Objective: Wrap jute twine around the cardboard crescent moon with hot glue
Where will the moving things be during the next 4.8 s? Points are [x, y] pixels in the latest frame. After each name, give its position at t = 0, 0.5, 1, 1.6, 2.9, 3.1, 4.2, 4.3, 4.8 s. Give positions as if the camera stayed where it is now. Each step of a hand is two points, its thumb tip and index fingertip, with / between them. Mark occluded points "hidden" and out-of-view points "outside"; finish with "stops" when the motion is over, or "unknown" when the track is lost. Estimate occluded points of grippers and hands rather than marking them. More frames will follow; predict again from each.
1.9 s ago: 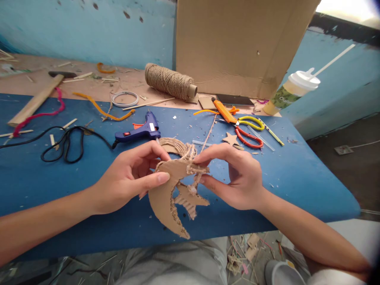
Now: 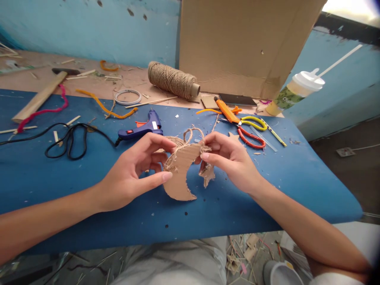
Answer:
crescent moon ornament with flowers and star: [180, 169] [174, 180] [168, 182] [166, 183] [172, 175] [186, 145] [179, 147] stops
left hand: [176, 172]/[172, 152] [174, 169]/[175, 159] [171, 170]/[172, 162] [171, 169]/[171, 161] [176, 159]/[178, 153] [142, 130]/[175, 147] [177, 173]/[171, 134] [177, 175]/[171, 134] [179, 172]/[172, 139]
right hand: [198, 156]/[204, 151] [208, 152]/[213, 123] [251, 114]/[259, 110] [265, 114]/[267, 107] [186, 173]/[193, 166] [199, 150]/[209, 149] [191, 163]/[196, 152] [192, 161]/[196, 152] [192, 160]/[196, 152]

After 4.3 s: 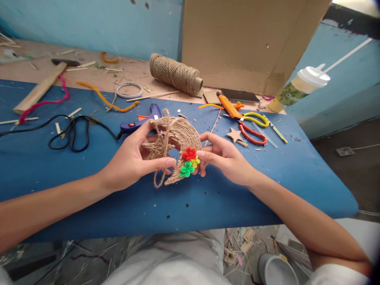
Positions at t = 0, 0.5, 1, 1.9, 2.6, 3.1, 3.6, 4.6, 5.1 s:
crescent moon ornament with flowers and star: [183, 139] [183, 138] [182, 138] [144, 64] [131, 71] stops
blue hot glue gun: [146, 119] [146, 119] [146, 119] [146, 119] [151, 121] [206, 129] [259, 109] [284, 152] [271, 156]
left hand: [180, 167]/[173, 128] [181, 165]/[175, 133] [183, 170]/[180, 133] [158, 105]/[139, 66] [145, 133]/[139, 122] [209, 149]/[186, 128] [176, 175]/[177, 171] [203, 136]/[202, 125] [186, 126]/[175, 132]
right hand: [195, 154]/[198, 146] [195, 153]/[198, 146] [195, 153]/[195, 145] [195, 151]/[191, 145] [200, 147]/[196, 143] [189, 170]/[179, 154] [236, 131]/[232, 125] [264, 154]/[253, 156] [252, 162]/[247, 161]

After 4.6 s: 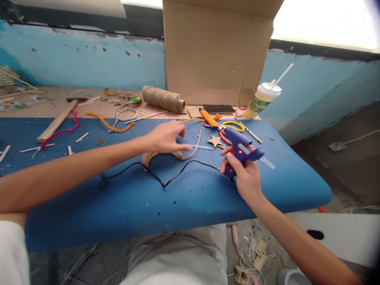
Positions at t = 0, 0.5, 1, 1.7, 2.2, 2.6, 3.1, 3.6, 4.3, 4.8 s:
partly twine-covered cardboard crescent: [160, 153] [160, 153] [160, 153] [163, 156] [154, 159] [154, 159] [154, 159] [154, 159] [159, 159] [157, 160]
blue hot glue gun: [240, 148] [235, 152] [235, 150] [241, 121] [225, 131] [213, 127] [203, 144] [199, 147] [212, 139] [209, 143]
left hand: [188, 144]/[187, 135] [171, 138]/[163, 143] [168, 141]/[171, 141] [170, 168]/[164, 166] [187, 226]/[182, 226] [176, 227]/[183, 210] [219, 245]/[209, 242] [165, 168]/[162, 172] [159, 159]/[145, 163] [154, 157]/[141, 162]
right hand: [226, 151]/[224, 154] [222, 159]/[221, 159] [225, 158]/[222, 157] [225, 133]/[223, 136] [212, 144]/[216, 142] [199, 139]/[207, 140] [191, 155]/[197, 155] [191, 157]/[200, 158] [199, 150]/[205, 151] [198, 151]/[203, 153]

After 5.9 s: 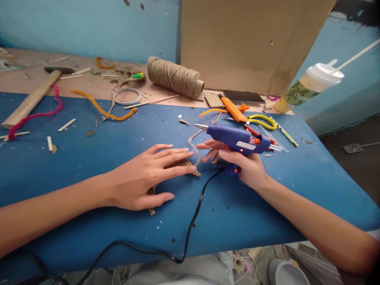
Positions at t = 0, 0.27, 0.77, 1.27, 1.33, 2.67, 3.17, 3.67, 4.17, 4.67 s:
partly twine-covered cardboard crescent: [169, 168] [167, 172] [164, 166] [164, 166] [164, 166] [164, 166] [164, 166] [164, 166] [164, 166] [160, 179]
blue hot glue gun: [239, 142] [238, 151] [232, 151] [234, 151] [234, 151] [231, 152] [273, 132] outside [292, 108] [268, 130]
left hand: [172, 190]/[197, 171] [175, 191]/[198, 164] [169, 169]/[187, 149] [142, 124]/[152, 111] [142, 119]/[148, 109] unknown
right hand: [216, 151]/[204, 147] [216, 165]/[208, 170] [216, 166]/[203, 168] [217, 166]/[205, 170] [216, 167]/[205, 170] [220, 161]/[212, 165] [250, 132]/[251, 159] outside/[328, 95] [269, 114]/[259, 111] [245, 134]/[246, 143]

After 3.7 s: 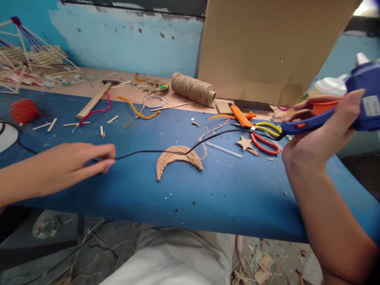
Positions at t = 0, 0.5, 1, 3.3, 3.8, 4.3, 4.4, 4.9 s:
partly twine-covered cardboard crescent: [176, 155] [176, 155] [172, 165] [165, 166] [165, 166] [165, 166] [165, 166] [171, 158]
blue hot glue gun: [356, 103] [277, 113] [261, 131] hidden [284, 215] [230, 161] [222, 155] [235, 144]
left hand: [119, 153]/[109, 159] [157, 119]/[153, 112] [184, 168]/[178, 161] unknown
right hand: [350, 86]/[309, 105] [256, 116]/[254, 116] [242, 133]/[243, 141] unknown

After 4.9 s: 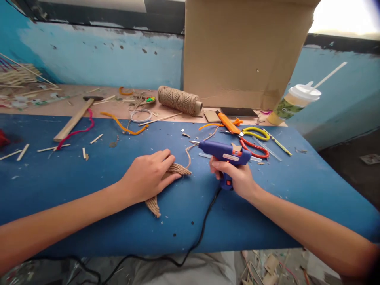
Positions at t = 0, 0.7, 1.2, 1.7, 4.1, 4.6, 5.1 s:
blue hot glue gun: [227, 156] [227, 158] [227, 157] [227, 158] [221, 169] [223, 168] [223, 168]
left hand: [178, 173]/[171, 169] [169, 167]/[175, 154] [170, 169]/[173, 165] [170, 168]/[173, 166] unknown
right hand: [210, 162]/[213, 169] [212, 165]/[221, 175] [213, 164]/[222, 175] [212, 165]/[222, 175] [209, 179]/[216, 184] [208, 178]/[221, 184] [209, 178]/[221, 184]

